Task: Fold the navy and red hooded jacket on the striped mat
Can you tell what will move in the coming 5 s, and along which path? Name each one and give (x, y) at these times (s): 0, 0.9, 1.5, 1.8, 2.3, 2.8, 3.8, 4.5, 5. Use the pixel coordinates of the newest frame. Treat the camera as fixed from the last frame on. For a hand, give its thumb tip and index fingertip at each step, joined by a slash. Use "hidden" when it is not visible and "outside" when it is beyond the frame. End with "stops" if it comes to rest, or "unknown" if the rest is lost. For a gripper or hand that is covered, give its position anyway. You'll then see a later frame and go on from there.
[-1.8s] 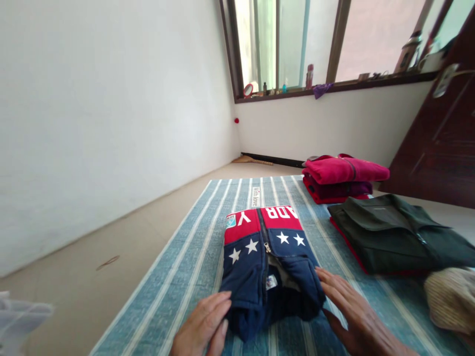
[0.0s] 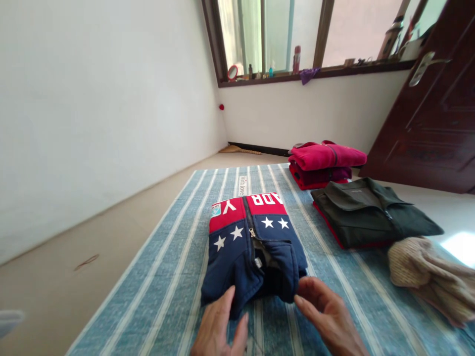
left hand: (239, 314)/(235, 290) (222, 280)/(222, 302) (227, 319)/(226, 314) (223, 339)/(222, 331) (213, 302)/(214, 309) (212, 301)/(208, 298) (218, 296)/(215, 293) (214, 283)/(213, 288) (214, 287)/(211, 281)
right hand: (295, 296)/(293, 290) (297, 269)/(300, 280) (271, 313)/(255, 311) (238, 282)/(226, 282) (237, 286)/(229, 283) (243, 320)/(228, 313) (300, 261)/(310, 272) (296, 265)/(308, 278) (298, 267)/(307, 282)

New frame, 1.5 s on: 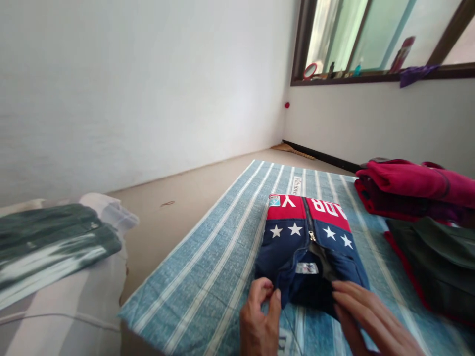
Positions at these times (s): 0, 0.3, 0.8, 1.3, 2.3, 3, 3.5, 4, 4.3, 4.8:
navy, red and grey zip jacket: (310, 250) (309, 245) (311, 245) (311, 242) (309, 247) (306, 247) (308, 248) (306, 248) (303, 247) (303, 243)
left hand: (277, 291)/(273, 286) (269, 304)/(266, 298) (266, 271)/(264, 276) (263, 269)/(260, 265) (269, 268)/(266, 264) (270, 255)/(264, 259) (269, 258)/(264, 252) (273, 217)/(274, 221) (286, 200)/(286, 197) (282, 200)/(278, 195)
right hand: (328, 311)/(316, 299) (295, 265)/(283, 259) (290, 269)/(283, 262) (300, 299)/(287, 286) (362, 281)/(370, 299) (353, 282)/(364, 303) (356, 285)/(361, 306) (355, 284)/(360, 305) (355, 282)/(358, 304) (355, 287)/(362, 312)

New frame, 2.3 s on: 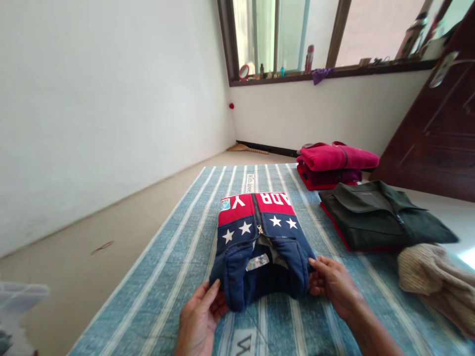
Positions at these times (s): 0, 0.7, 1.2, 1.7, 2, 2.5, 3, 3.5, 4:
left hand: (225, 284)/(222, 281) (222, 271)/(220, 276) (221, 275)/(218, 270) (221, 229)/(225, 232) (235, 206)/(235, 203) (234, 206)/(231, 202) (233, 205)/(230, 203) (235, 197)/(234, 198) (225, 228)/(226, 227)
right hand: (305, 258)/(315, 270) (301, 261)/(313, 275) (303, 264)/(311, 279) (302, 263)/(310, 279) (301, 261)/(308, 278) (301, 266)/(312, 284) (297, 271)/(309, 284) stops

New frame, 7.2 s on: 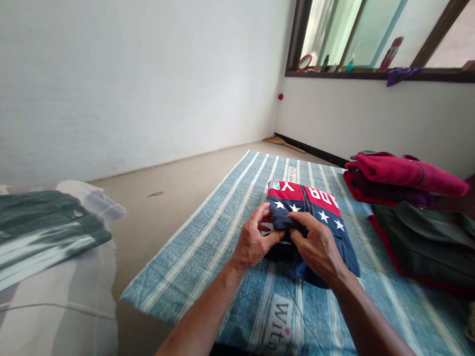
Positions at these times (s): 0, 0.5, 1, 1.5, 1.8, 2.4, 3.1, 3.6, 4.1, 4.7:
navy, red and grey zip jacket: (310, 222) (307, 225) (308, 225) (309, 227) (310, 227) (307, 224) (299, 220) (302, 214) stops
left hand: (284, 234)/(272, 206) (280, 220)/(283, 204) (277, 223)/(286, 205) (280, 224)/(287, 213) (281, 225)/(284, 210) (268, 239)/(263, 226) (255, 223)/(251, 214) (342, 251)/(345, 235) (327, 246)/(335, 234) (347, 232)/(342, 221)
right hand: (294, 230)/(284, 219) (300, 222)/(292, 212) (293, 217)/(289, 220) (293, 215)/(295, 229) (294, 214)/(293, 229) (273, 236)/(269, 239) (376, 260)/(370, 257) (354, 264)/(345, 257) (353, 266)/(346, 264) (353, 269)/(356, 273)

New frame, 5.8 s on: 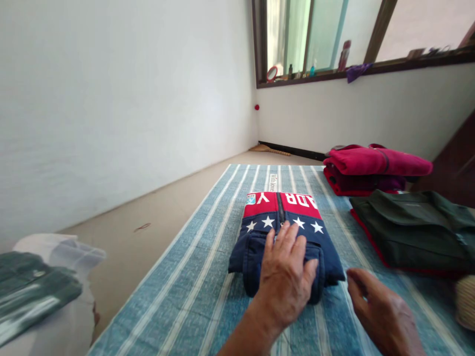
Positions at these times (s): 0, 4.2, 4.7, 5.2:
navy, red and grey zip jacket: (284, 237) (261, 235) (261, 239) (262, 240)
right hand: (345, 279)/(342, 273) (295, 209)/(297, 206) (301, 210)/(302, 216) (291, 219)/(290, 223)

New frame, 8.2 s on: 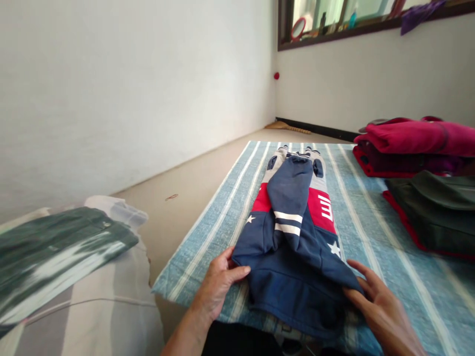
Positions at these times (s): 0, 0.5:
left hand: (252, 266)/(249, 246) (260, 256)/(251, 240)
right hand: (342, 281)/(345, 261) (340, 270)/(343, 253)

